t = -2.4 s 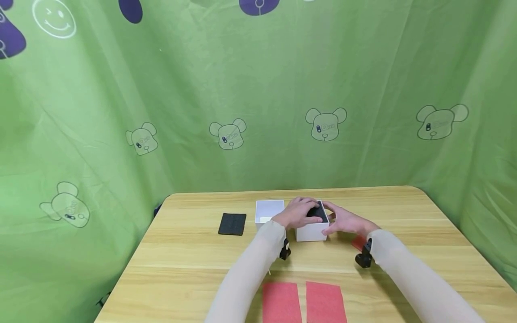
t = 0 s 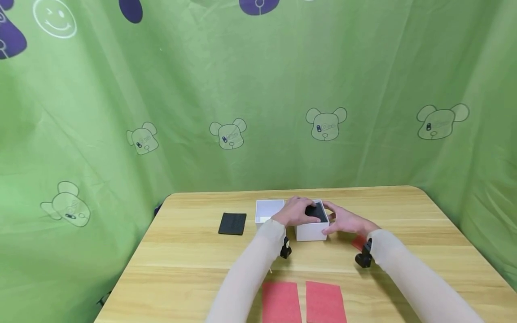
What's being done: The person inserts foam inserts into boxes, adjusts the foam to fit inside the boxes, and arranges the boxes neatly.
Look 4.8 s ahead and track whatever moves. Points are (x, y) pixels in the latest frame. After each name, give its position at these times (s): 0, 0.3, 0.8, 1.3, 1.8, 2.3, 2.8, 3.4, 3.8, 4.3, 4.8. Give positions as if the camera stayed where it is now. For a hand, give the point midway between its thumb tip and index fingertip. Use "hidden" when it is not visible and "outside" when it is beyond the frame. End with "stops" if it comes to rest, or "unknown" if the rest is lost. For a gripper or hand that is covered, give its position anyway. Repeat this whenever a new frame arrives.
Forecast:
left hand: (330, 212) (330, 213) (325, 211) (300, 200) (270, 201) (253, 213) (252, 220) (252, 223) (253, 226) (253, 226) (255, 216)

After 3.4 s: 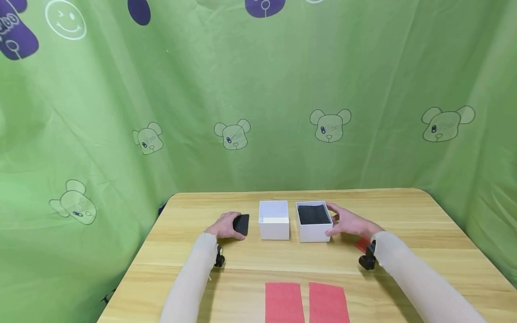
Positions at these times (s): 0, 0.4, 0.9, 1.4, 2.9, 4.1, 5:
black foam sheet: (240, 223) (240, 226) (240, 227) (242, 217) (288, 202) (317, 210) (318, 212)
left hand: (256, 224) (256, 226) (256, 227) (259, 217) (304, 202) (331, 210) (335, 214)

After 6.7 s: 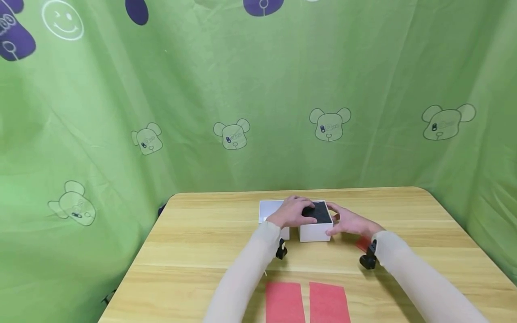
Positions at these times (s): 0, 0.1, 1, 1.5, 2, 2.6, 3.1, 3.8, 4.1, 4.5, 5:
left hand: (328, 213) (327, 213) (320, 213) (325, 214) (331, 214) (334, 214) (329, 213) (294, 206) (285, 208) (281, 210) (280, 211)
right hand: (336, 216) (336, 216) (337, 216) (337, 216) (336, 216) (335, 216) (336, 216) (337, 216) (337, 217) (342, 218) (348, 229)

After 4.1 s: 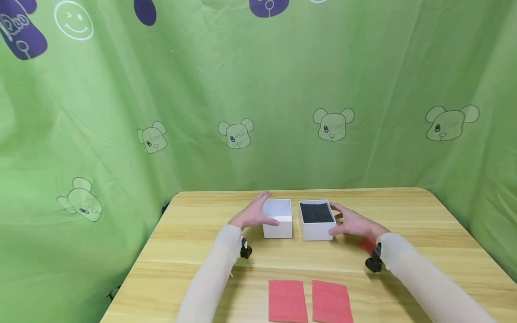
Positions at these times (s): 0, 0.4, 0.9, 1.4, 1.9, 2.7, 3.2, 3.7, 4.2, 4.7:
red foam sheet: (332, 302) (332, 302) (332, 302) (332, 302) (332, 302) (330, 304) (329, 301) (329, 297) (329, 289) (321, 266)
right hand: (340, 216) (344, 218) (351, 228) (345, 262) (340, 285) (337, 298) (336, 295) (338, 292) (340, 283) (332, 262)

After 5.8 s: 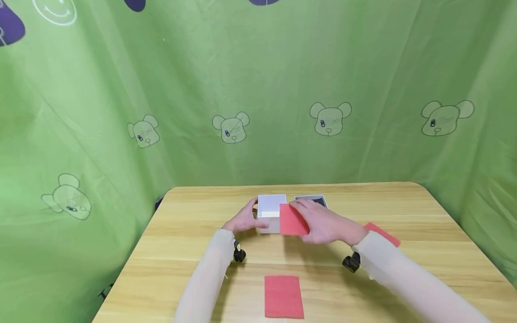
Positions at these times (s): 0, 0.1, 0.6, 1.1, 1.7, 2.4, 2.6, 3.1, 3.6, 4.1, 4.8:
red foam sheet: (295, 220) (292, 217) (283, 210) (277, 207) (273, 204) (271, 204) stops
right hand: (307, 218) (305, 215) (297, 209) (289, 205) (285, 203) (282, 204) (281, 204) (280, 206) (279, 206) (277, 205) (274, 207)

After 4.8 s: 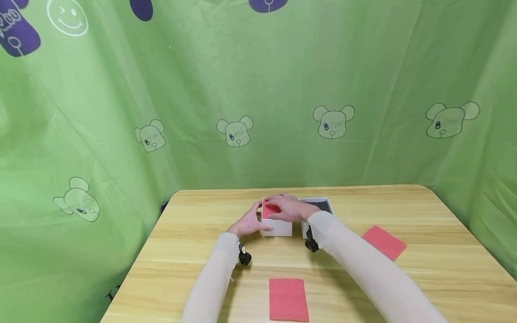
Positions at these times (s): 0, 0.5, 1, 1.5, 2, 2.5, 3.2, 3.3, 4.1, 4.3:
right hand: (278, 210) (278, 209) (284, 209) (292, 209) (296, 209) (305, 219) (304, 278) (304, 282) (300, 296) (300, 296)

